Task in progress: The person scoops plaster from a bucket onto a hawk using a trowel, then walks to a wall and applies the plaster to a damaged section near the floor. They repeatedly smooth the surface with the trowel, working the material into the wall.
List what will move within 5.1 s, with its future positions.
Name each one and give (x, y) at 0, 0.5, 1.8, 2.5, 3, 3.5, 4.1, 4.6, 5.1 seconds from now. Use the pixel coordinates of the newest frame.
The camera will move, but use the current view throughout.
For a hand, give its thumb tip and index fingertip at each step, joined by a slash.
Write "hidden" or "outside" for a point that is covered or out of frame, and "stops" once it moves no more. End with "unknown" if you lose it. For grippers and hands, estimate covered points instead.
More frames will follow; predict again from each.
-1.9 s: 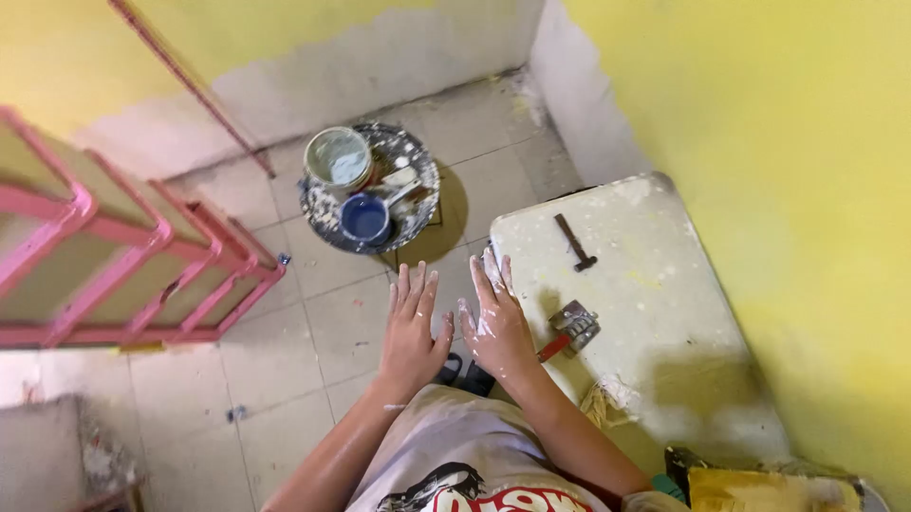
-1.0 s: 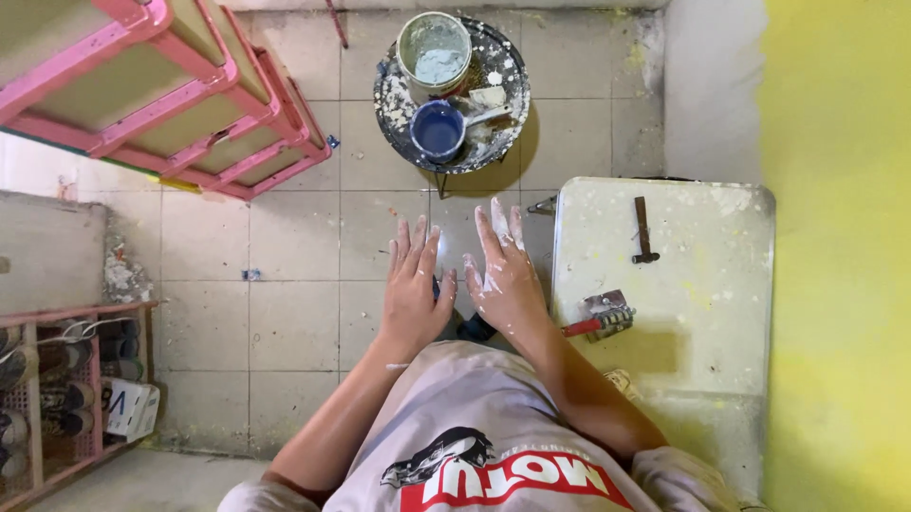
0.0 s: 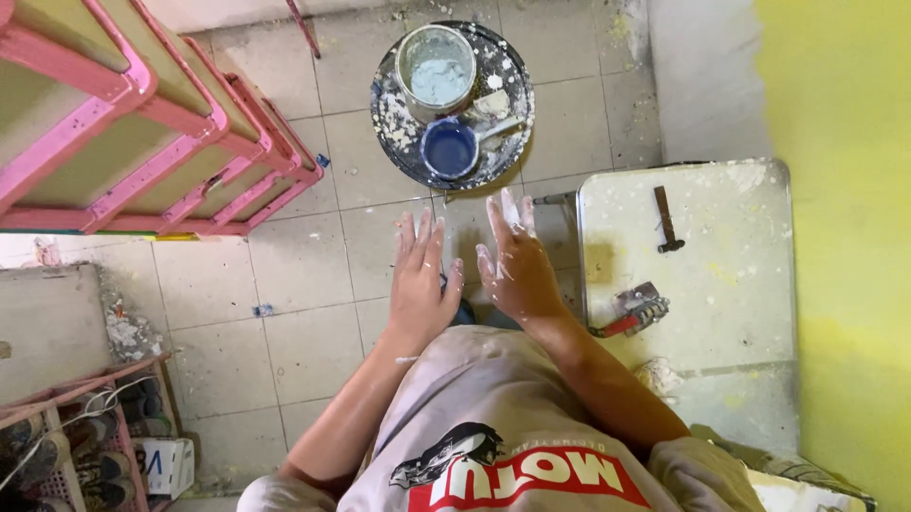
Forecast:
left hand: (456, 265)/(438, 224) (445, 226)/(434, 186) (448, 66)/(441, 26) (415, 64)/(421, 34) (445, 69)/(449, 46) (451, 96)/(457, 75) (465, 103)/(468, 87) (464, 98)/(472, 84) (466, 96)/(471, 94)
right hand: (480, 249)/(494, 195) (452, 218)/(460, 164) (469, 50)/(475, 3) (431, 50)/(453, 13) (454, 77)/(473, 52) (465, 90)/(482, 74) (472, 98)/(483, 105) (469, 105)/(482, 107) (483, 103)/(483, 93)

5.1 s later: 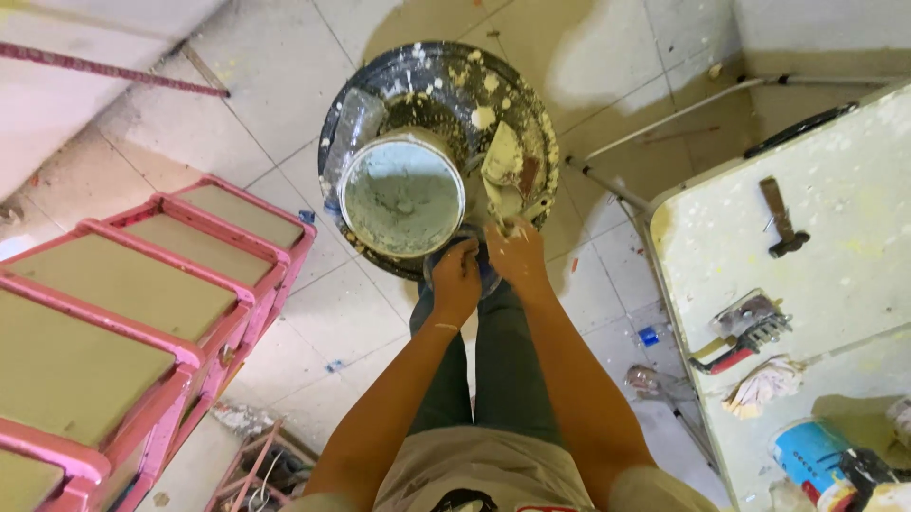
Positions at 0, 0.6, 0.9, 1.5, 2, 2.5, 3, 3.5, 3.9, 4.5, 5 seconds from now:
wide purple plaster scraper: (508, 161) (508, 161) (508, 161) (503, 154) (502, 150) (513, 160) (496, 210) (424, 248) (393, 259) (362, 253) (359, 233)
putty knife with yellow-black handle: (504, 208) (509, 216) (512, 220) (524, 203) (528, 203) (538, 204) (547, 212) (484, 228) (455, 231) (437, 225) (430, 213)
left hand: (468, 249)/(473, 237) (485, 223)/(490, 217) (491, 218)/(493, 209) (499, 198)/(495, 177) (495, 187)/(483, 166) (512, 185)/(500, 170) (479, 239)/(480, 224) (425, 263)/(394, 249) (403, 282)/(367, 259) (373, 282)/(346, 262) (360, 264)/(353, 252)
right hand: (493, 232)/(488, 220) (523, 238)/(512, 237) (530, 225)/(521, 225) (540, 207)/(530, 199) (545, 217)/(534, 208) (555, 230)/(547, 214) (566, 262)/(554, 241) (498, 283)/(485, 261) (465, 284)/(461, 262) (443, 277)/(437, 260) (423, 251)/(427, 250)

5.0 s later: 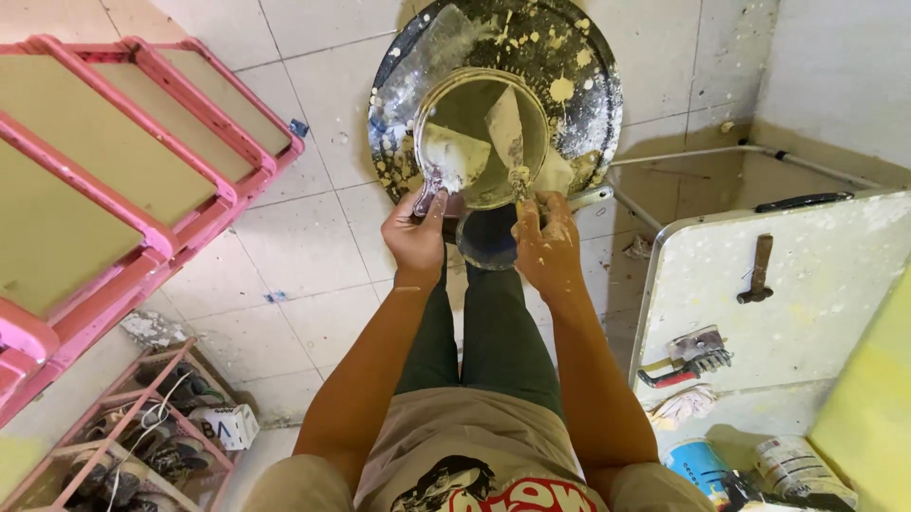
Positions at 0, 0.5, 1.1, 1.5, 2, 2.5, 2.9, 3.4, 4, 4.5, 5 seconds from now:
wide purple plaster scraper: (450, 164) (441, 151) (453, 109) (473, 112) (443, 56) (437, 65) (440, 61) (442, 55) (438, 61) (432, 71) (420, 99)
putty knife with yellow-black handle: (517, 168) (523, 169) (514, 164) (499, 163) (492, 128) (457, 134) (489, 115) (476, 126) (451, 142) (478, 151) (529, 174)
left hand: (442, 197)/(436, 182) (425, 180)/(412, 165) (448, 153)/(437, 132) (442, 139)/(450, 115) (423, 116)/(423, 81) (420, 114)/(417, 81) (424, 108)/(420, 81) (422, 107)/(422, 76) (423, 107)/(419, 80) (424, 108)/(417, 79) (400, 141)/(397, 124)
right hand: (528, 204)/(524, 205) (528, 206)/(534, 208) (517, 194)/(528, 194) (499, 197)/(518, 170) (492, 173)/(495, 135) (470, 167)/(470, 168) (477, 153)/(484, 150) (474, 158)/(479, 158) (464, 175)/(472, 159) (494, 162)/(500, 146) (565, 202)/(552, 189)

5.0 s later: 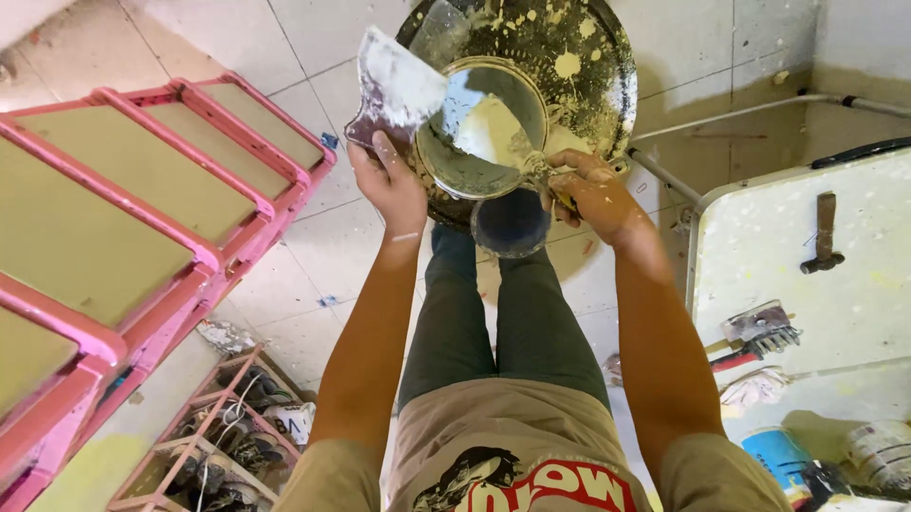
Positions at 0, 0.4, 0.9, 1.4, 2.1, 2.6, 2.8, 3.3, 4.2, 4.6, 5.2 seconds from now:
wide purple plaster scraper: (394, 94) (407, 137) (431, 162) (419, 170) (425, 168) (453, 179) (441, 182) (478, 194) (418, 214) (373, 257) (324, 339)
putty knife with yellow-black handle: (518, 154) (533, 169) (524, 209) (519, 232) (522, 233) (535, 211) (541, 236) (540, 218) (557, 262) (547, 326) (490, 410)
left hand: (380, 138)/(376, 121) (380, 164)/(382, 152) (389, 178)/(400, 175) (370, 176)/(389, 170) (373, 175)/(389, 162) (404, 185)/(420, 168) (392, 186)/(405, 171) (429, 186)/(448, 172) (379, 249)/(399, 248) (360, 299)/(367, 292) (311, 381)/(327, 355)
right hand: (557, 177)/(545, 166) (561, 208)/(558, 192) (547, 246)/(553, 221) (543, 268)/(542, 248) (539, 268)/(545, 252) (569, 239)/(557, 236) (577, 261)/(560, 260) (549, 257)/(558, 242) (572, 308)/(556, 289) (564, 376)/(546, 351) (524, 468)/(502, 429)

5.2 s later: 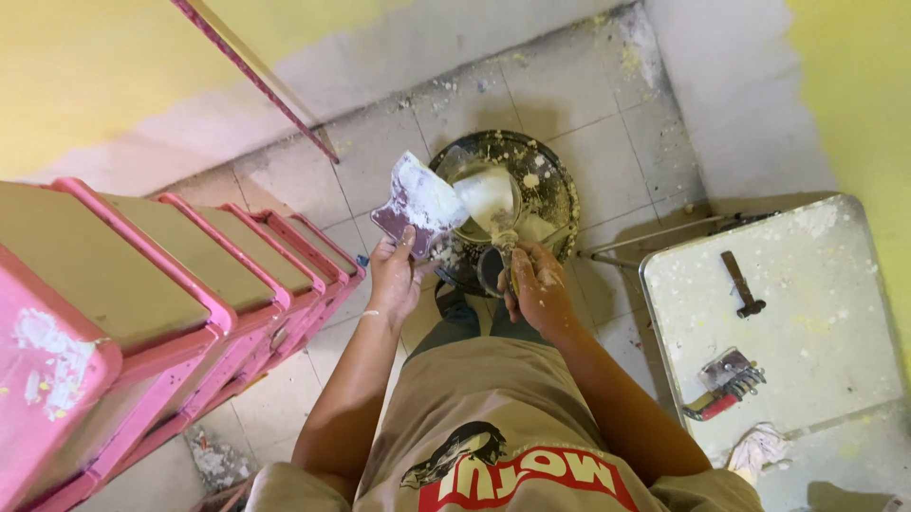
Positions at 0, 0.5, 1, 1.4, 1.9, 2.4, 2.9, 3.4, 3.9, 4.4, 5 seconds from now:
wide purple plaster scraper: (420, 205) (408, 224) (436, 226) (454, 240) (465, 274) (428, 346) (347, 463) outside outside outside outside
putty knife with yellow-black handle: (498, 225) (488, 251) (535, 250) (557, 256) (578, 273) (536, 332) (449, 434) outside outside outside outside
left hand: (410, 228)/(417, 222) (400, 250)/(405, 244) (437, 257)/(439, 245) (456, 275)/(453, 258) (467, 309)/(463, 292) (434, 379)/(430, 363) (352, 494)/(349, 470) outside outside outside outside
right hand: (517, 252)/(506, 251) (504, 276)/(497, 273) (559, 286)/(543, 270) (582, 292)/(565, 277) (612, 313)/(587, 286) (574, 367)/(555, 344) (491, 469)/(476, 438) outside outside outside outside

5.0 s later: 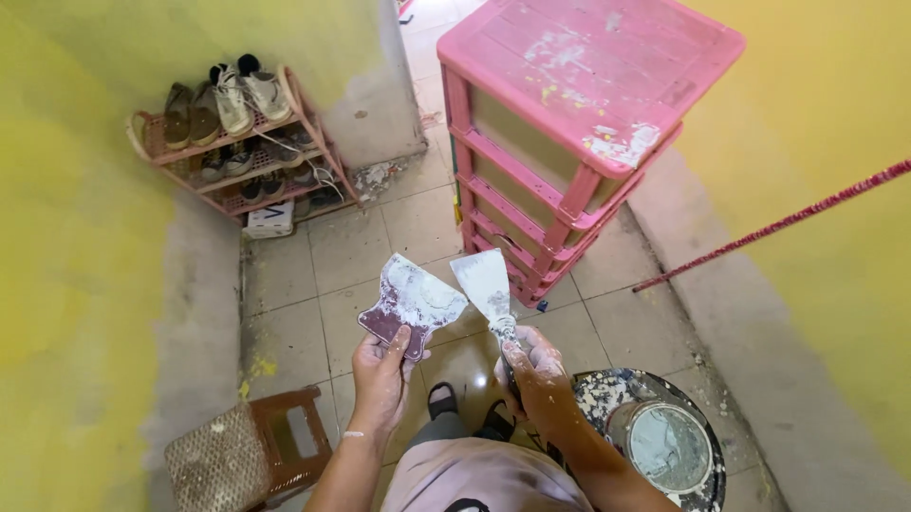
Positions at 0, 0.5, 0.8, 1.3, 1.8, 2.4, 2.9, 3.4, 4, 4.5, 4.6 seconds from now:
wide purple plaster scraper: (413, 304) (368, 301) (338, 286) (291, 272) (269, 267) (285, 210) (302, 177) (312, 158) (271, 100) (248, 80) (249, 73)
putty knife with yellow-black handle: (497, 314) (449, 310) (412, 292) (364, 282) (339, 282) (357, 202) (377, 165) (383, 133) (329, 86) (304, 75) (304, 71)
left hand: (405, 331)/(409, 321) (366, 328)/(368, 316) (337, 313)/(341, 303) (288, 298)/(297, 287) (264, 291)/(271, 282) (276, 235)/(283, 229) (296, 199)/(300, 195) (308, 176)/(311, 171) (262, 118)/(268, 115) (238, 96)/(245, 95) (239, 90)/(244, 88)
right hand: (508, 345)/(498, 338) (461, 342)/(453, 332) (426, 324)/(419, 322) (376, 310)/(373, 308) (348, 310)/(344, 306) (371, 224)/(369, 221) (387, 180)/(384, 181) (398, 148)/(389, 154) (340, 101)/(333, 110) (308, 90)/(304, 96) (308, 86)/(304, 92)

